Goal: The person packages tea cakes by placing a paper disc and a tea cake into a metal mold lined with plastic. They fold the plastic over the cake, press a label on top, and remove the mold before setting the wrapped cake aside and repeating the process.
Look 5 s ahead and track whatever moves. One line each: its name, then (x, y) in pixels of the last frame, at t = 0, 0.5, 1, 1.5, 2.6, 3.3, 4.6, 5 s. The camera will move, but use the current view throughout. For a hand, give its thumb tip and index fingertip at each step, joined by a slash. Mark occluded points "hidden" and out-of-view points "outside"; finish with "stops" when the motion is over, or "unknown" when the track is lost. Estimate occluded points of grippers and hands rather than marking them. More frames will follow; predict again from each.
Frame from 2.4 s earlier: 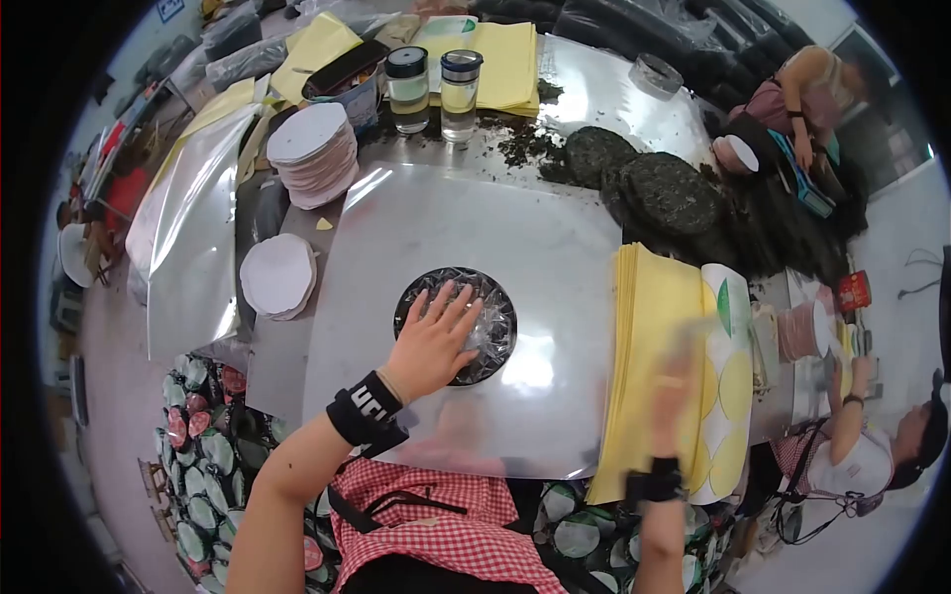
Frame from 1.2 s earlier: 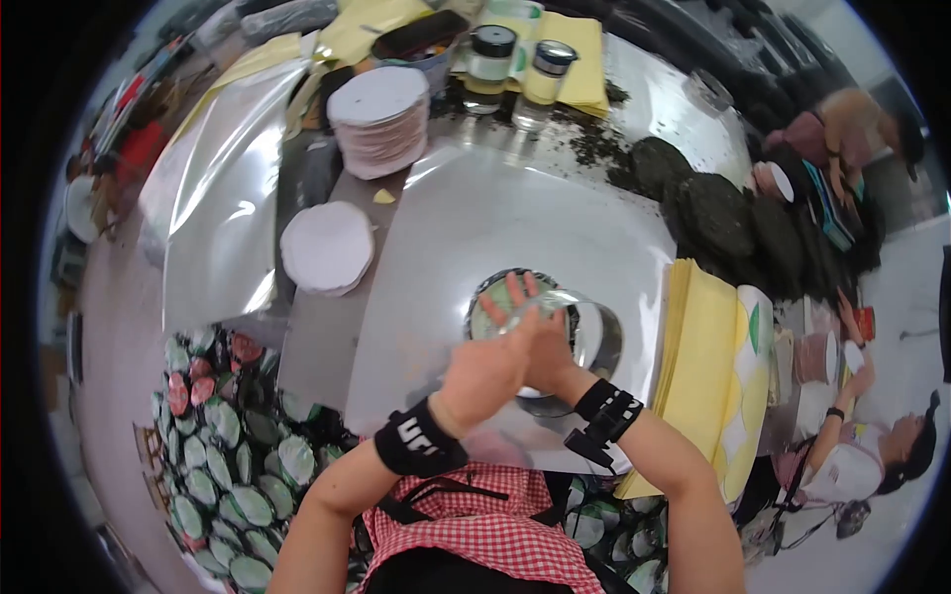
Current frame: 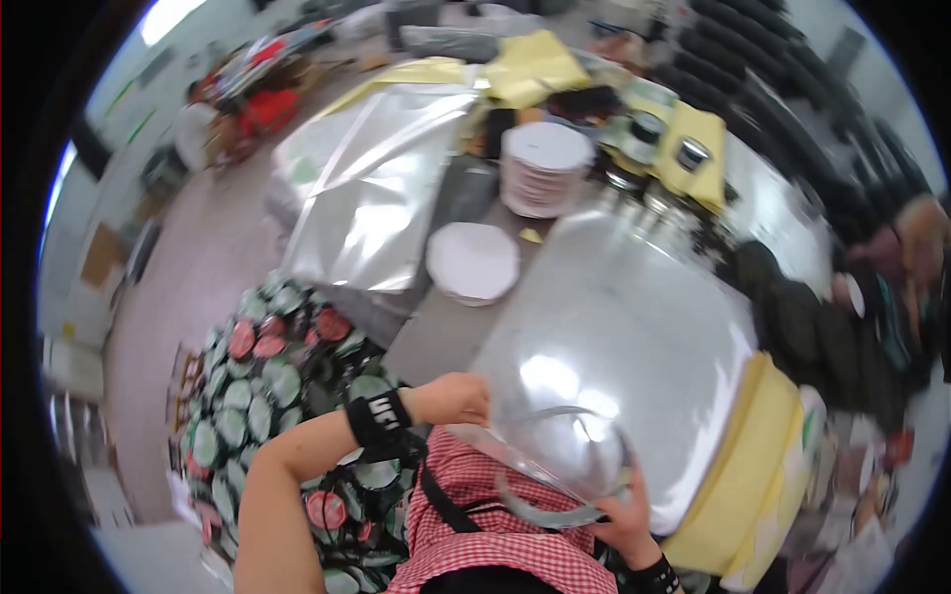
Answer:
metal ring mold: (565, 466) (642, 360) stops
clear plastic sheet: (609, 356) (620, 361) (623, 363) (623, 363) (623, 363) (645, 351) (639, 366) (621, 364)
white paper disc: (473, 260) (473, 260) (478, 254) (651, 351) hidden hidden hidden hidden
dark round tea cake: (795, 319) (795, 319) (795, 319) (769, 294) (656, 356) (651, 352) (648, 366) (643, 365)
left hand: (484, 425)/(484, 421) (497, 401)/(498, 391) (491, 289)/(491, 272) (611, 399)/(630, 392) (610, 399)/(608, 375) (643, 403)/(639, 362) (637, 386)/(654, 353) (639, 395)/(656, 350)
right hand: (575, 511)/(592, 500) (608, 454)/(631, 430) (783, 383)/(795, 365) (760, 373)/(767, 348) (639, 449)/(656, 427) (633, 425)/(682, 394) (650, 385)/(651, 375) (643, 383)/(644, 380)

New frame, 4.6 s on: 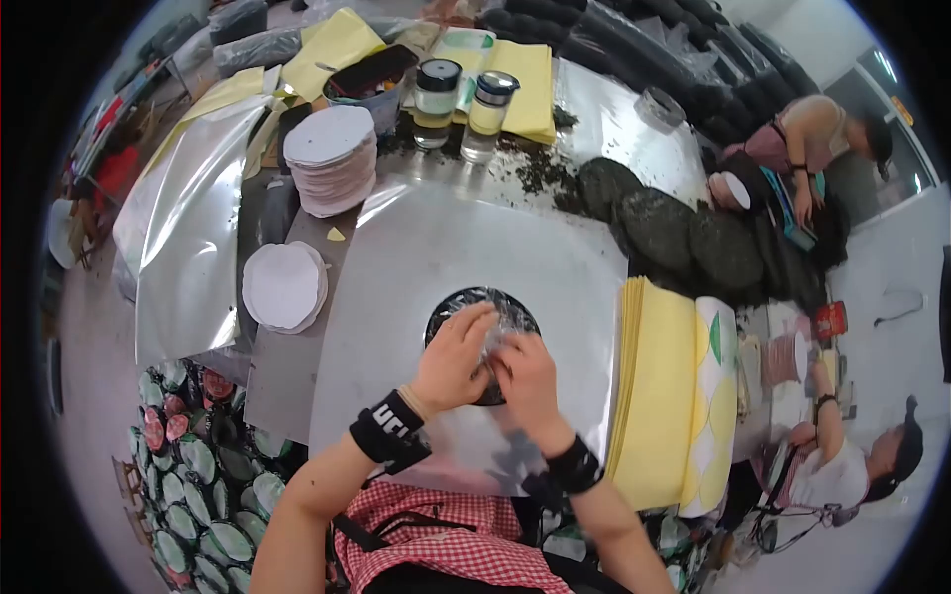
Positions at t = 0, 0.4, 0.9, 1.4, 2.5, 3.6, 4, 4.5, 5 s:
metal ring mold: (483, 345) (483, 345) (483, 345) (483, 345) (482, 343) (445, 442) (492, 327) stops
clear plastic sheet: (490, 336) (473, 338) (462, 343) (472, 340) (477, 348) hidden hidden hidden hidden
round green and white label: (716, 334) (716, 334) (719, 333) (663, 291) (474, 338) hidden hidden hidden hidden
clear plastic sheet: hidden hidden hidden hidden hidden (463, 351) (471, 341) (479, 335) (479, 335)
white paper disc: (284, 285) (284, 285) (284, 285) (284, 285) (284, 285) (284, 285) (284, 285) (284, 280) (496, 316)
dark round tea cake: (725, 249) (725, 249) (725, 249) (725, 249) (725, 249) (725, 249) (725, 249) (725, 249) (679, 223)
left hand: (484, 366)/(490, 324) (493, 371)/(496, 317) (498, 376)/(493, 319) (504, 377)/(496, 321) (422, 345)/(426, 305) (347, 451)/(344, 444) (340, 459)/(349, 452) (301, 316)/(292, 291) (473, 365)/(489, 355)
right hand: (498, 360)/(495, 350) (495, 356)/(497, 352) (708, 339)/(716, 343) (634, 358)/(659, 320) (435, 371)/(428, 320) (475, 497)/(493, 478) (486, 406)/(506, 373) (637, 439)/(638, 430) (696, 272)/(692, 282)

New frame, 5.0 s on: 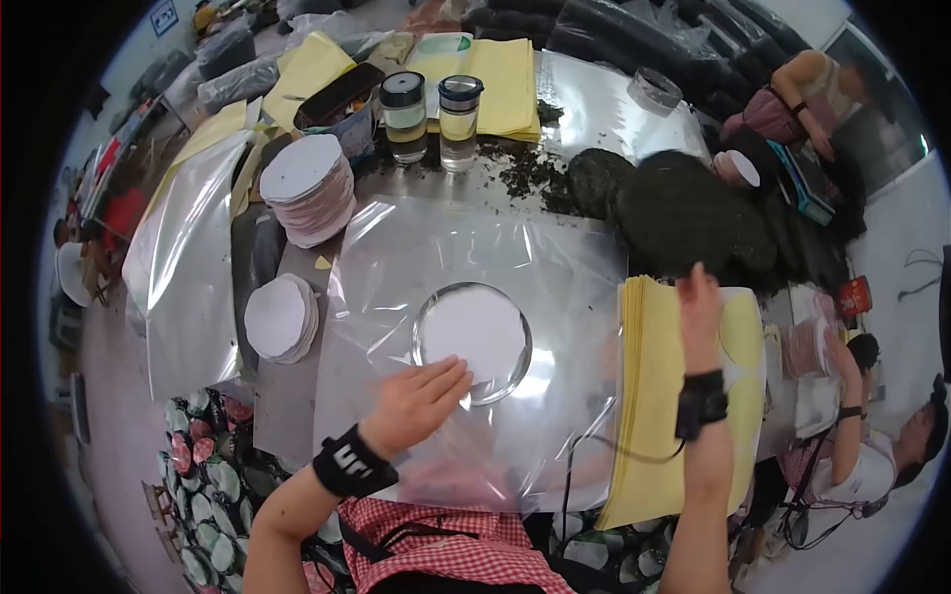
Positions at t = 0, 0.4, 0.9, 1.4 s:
dark round tea cake: (676, 212) (468, 347) (472, 336) (468, 348)
left hand: (452, 390)/(466, 380) (455, 372)/(444, 321) (449, 374)/(456, 302) (410, 454)/(402, 438)
right hand: (699, 266)/(696, 277) (529, 375)/(553, 351) (482, 330)/(490, 297) (569, 327)/(593, 297)

